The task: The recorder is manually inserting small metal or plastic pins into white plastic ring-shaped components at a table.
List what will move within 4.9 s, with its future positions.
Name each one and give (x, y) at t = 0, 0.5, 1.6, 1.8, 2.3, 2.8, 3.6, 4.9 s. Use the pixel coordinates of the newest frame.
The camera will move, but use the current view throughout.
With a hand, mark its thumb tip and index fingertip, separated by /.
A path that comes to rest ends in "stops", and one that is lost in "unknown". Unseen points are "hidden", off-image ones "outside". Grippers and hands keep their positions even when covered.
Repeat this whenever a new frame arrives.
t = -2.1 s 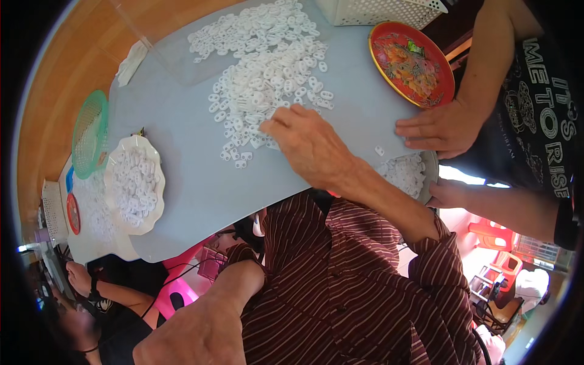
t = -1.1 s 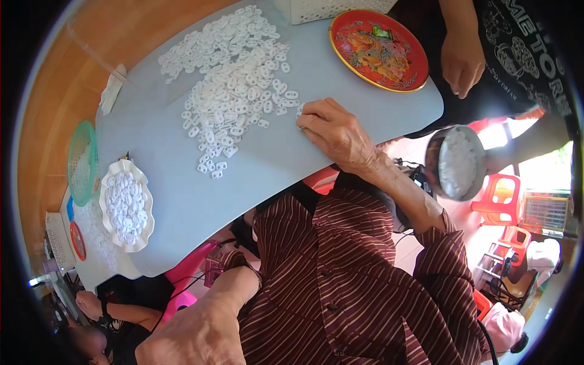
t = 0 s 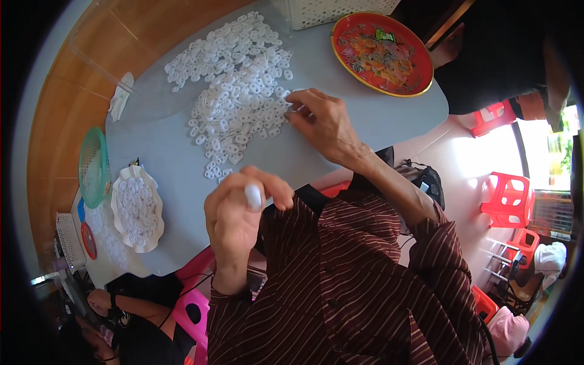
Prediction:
white oval plastic assembly: (254, 195) (282, 139) (308, 120) outside hidden hidden hidden hidden
flat white two-hole plastic plate: hidden hidden hidden hidden hidden hidden (297, 116) (321, 135)
left hand: (237, 196)/(262, 204) (273, 136)/(279, 145) (293, 124)/(289, 140) (248, 100)/(259, 120) (222, 96)/(237, 109) (266, 107)/(273, 113) (295, 116)/(296, 120) (317, 135)/(318, 137)
right hand: (295, 118)/(291, 103) (302, 134)/(292, 127) (310, 129)/(307, 114) outside (302, 100)/(300, 97) (301, 109)/(301, 103) (307, 116)/(304, 115) (368, 53)/(367, 54)

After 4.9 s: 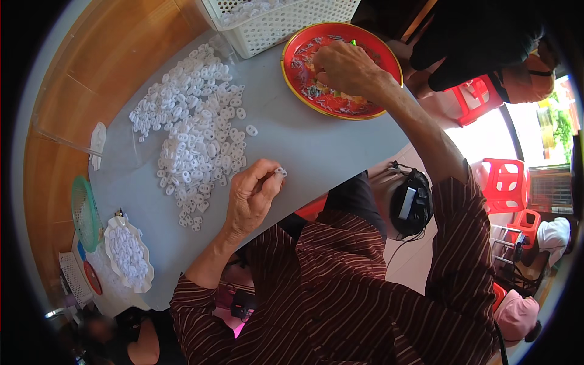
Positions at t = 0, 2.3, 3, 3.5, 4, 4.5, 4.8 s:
flat white two-hole plastic plate: (281, 172) (272, 162) (275, 162) stops
left hand: (277, 174)/(279, 175) (270, 163)/(276, 165) stops
right hand: (328, 70)/(327, 70) (284, 154)/(280, 138) (286, 157)/(282, 141) (284, 159)/(285, 155) stops

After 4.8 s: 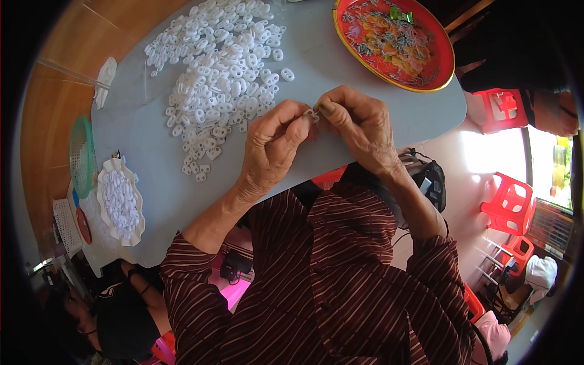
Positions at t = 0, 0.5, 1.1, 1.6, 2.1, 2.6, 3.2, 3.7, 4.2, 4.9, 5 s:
flat white two-hole plastic plate: (312, 115) (308, 110) (313, 109) (332, 99) (317, 105) (321, 105) stops
white oval plastic cap: hidden hidden (273, 79) (301, 100) (308, 99) (308, 92) (316, 90) (318, 89) (319, 90) (323, 96) (322, 96)
left hand: (308, 118)/(309, 120) (307, 117)/(311, 116) (269, 87)/(269, 77) (294, 107)/(297, 94) (303, 100)/(307, 93) (300, 90)/(303, 82) (306, 87)/(310, 78) (308, 86)/(312, 77) (308, 85)/(311, 79) (316, 91)/(315, 92) (317, 93)/(313, 96)
right hand: (320, 109)/(320, 111) (316, 110)/(319, 114) (314, 117)/(316, 111) (329, 105)/(329, 100) (326, 107)/(320, 100) (325, 108)/(326, 92) (324, 109)/(327, 90) (325, 108)/(327, 88) (326, 108)/(328, 90) (327, 107)/(336, 91) (327, 106)/(334, 92)

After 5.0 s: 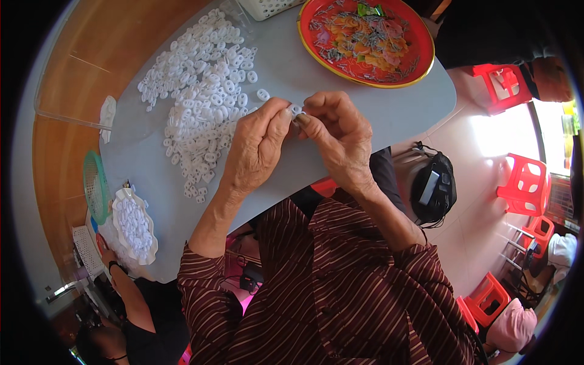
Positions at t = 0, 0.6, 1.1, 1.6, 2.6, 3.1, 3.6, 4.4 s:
flat white two-hole plastic plate: (297, 118) (297, 127) (302, 131) (307, 134) hidden hidden hidden hidden
white oval plastic cap: (295, 110) (295, 118) (302, 127) (307, 132) hidden hidden hidden hidden
left hand: (288, 109)/(288, 112) (287, 113)/(281, 121) (292, 119)/(286, 131) (297, 125)/(293, 139) (307, 137)/(306, 142) (319, 159)/(315, 152) (322, 159)/(315, 153) (287, 115)/(285, 108)
right hand: (301, 120)/(308, 104) (294, 137)/(297, 110) (300, 142)/(305, 123) (304, 142)/(307, 126) (265, 91)/(269, 83) (263, 108)/(262, 104) (263, 109)/(261, 105) (300, 110)/(298, 105)

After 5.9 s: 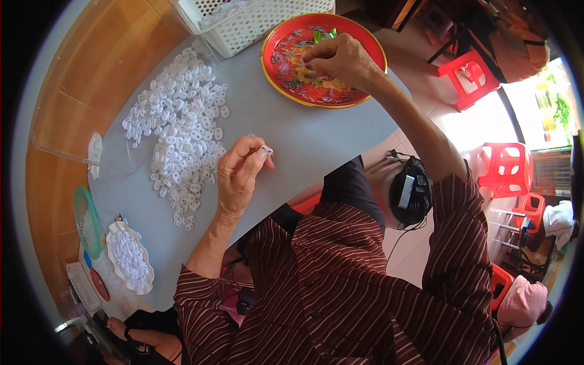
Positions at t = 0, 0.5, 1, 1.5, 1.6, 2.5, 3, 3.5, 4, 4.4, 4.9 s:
flat white two-hole plastic plate: (266, 151) (266, 150) (275, 156) (277, 156) (277, 155) (279, 157) (276, 154) stops
small metal pin: hidden (276, 142) (279, 150) (281, 153) (281, 152) (279, 150) (276, 148) (272, 145) (274, 143) hidden hidden
left hand: (261, 151)/(268, 152) (261, 147)/(265, 151) (270, 154)/(270, 155) (274, 154)/(273, 156) (274, 154)/(273, 156) (275, 159)/(275, 156) (271, 153)/(274, 154) (272, 152)/(271, 152) (269, 151)/(273, 150) (251, 140)/(256, 136) (249, 146)/(248, 137)
right hand: (313, 61)/(310, 59) (287, 142)/(277, 134) (283, 150)/(278, 137) (287, 151)/(280, 139) (288, 151)/(281, 138) (289, 152)/(280, 140) (281, 149)/(280, 142) (279, 146)/(282, 144) (281, 145)/(283, 142) (279, 144)/(281, 141) (280, 151)/(276, 134)

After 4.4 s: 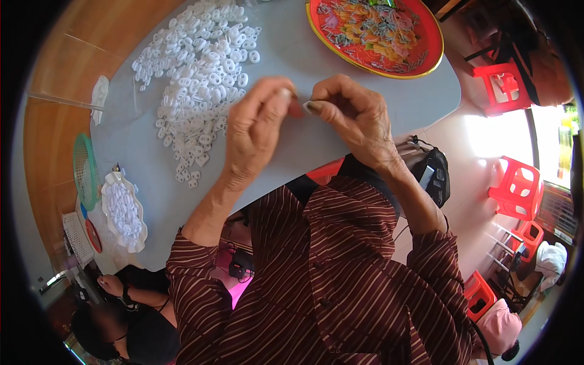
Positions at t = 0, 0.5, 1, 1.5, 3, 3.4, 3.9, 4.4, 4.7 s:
white oval plastic cap: (282, 90) (283, 91) (294, 89) (305, 91) (304, 99) (311, 101) (309, 98) (314, 108) (313, 113)
left hand: (283, 92)/(289, 89) (276, 100)/(277, 89) (293, 93)/(294, 90) (296, 102)/(299, 82) (298, 92)/(303, 86) (299, 87)/(303, 81) (301, 93)/(297, 99) (305, 100)/(298, 105) (304, 102)/(299, 107)
right hand: (315, 103)/(317, 99) (315, 111)/(312, 91) (324, 112)/(323, 102) (323, 109)/(316, 97) (321, 114)/(326, 107) (322, 109)/(328, 103) (317, 113)/(321, 91) (311, 123)/(315, 100) (312, 125)/(318, 107)

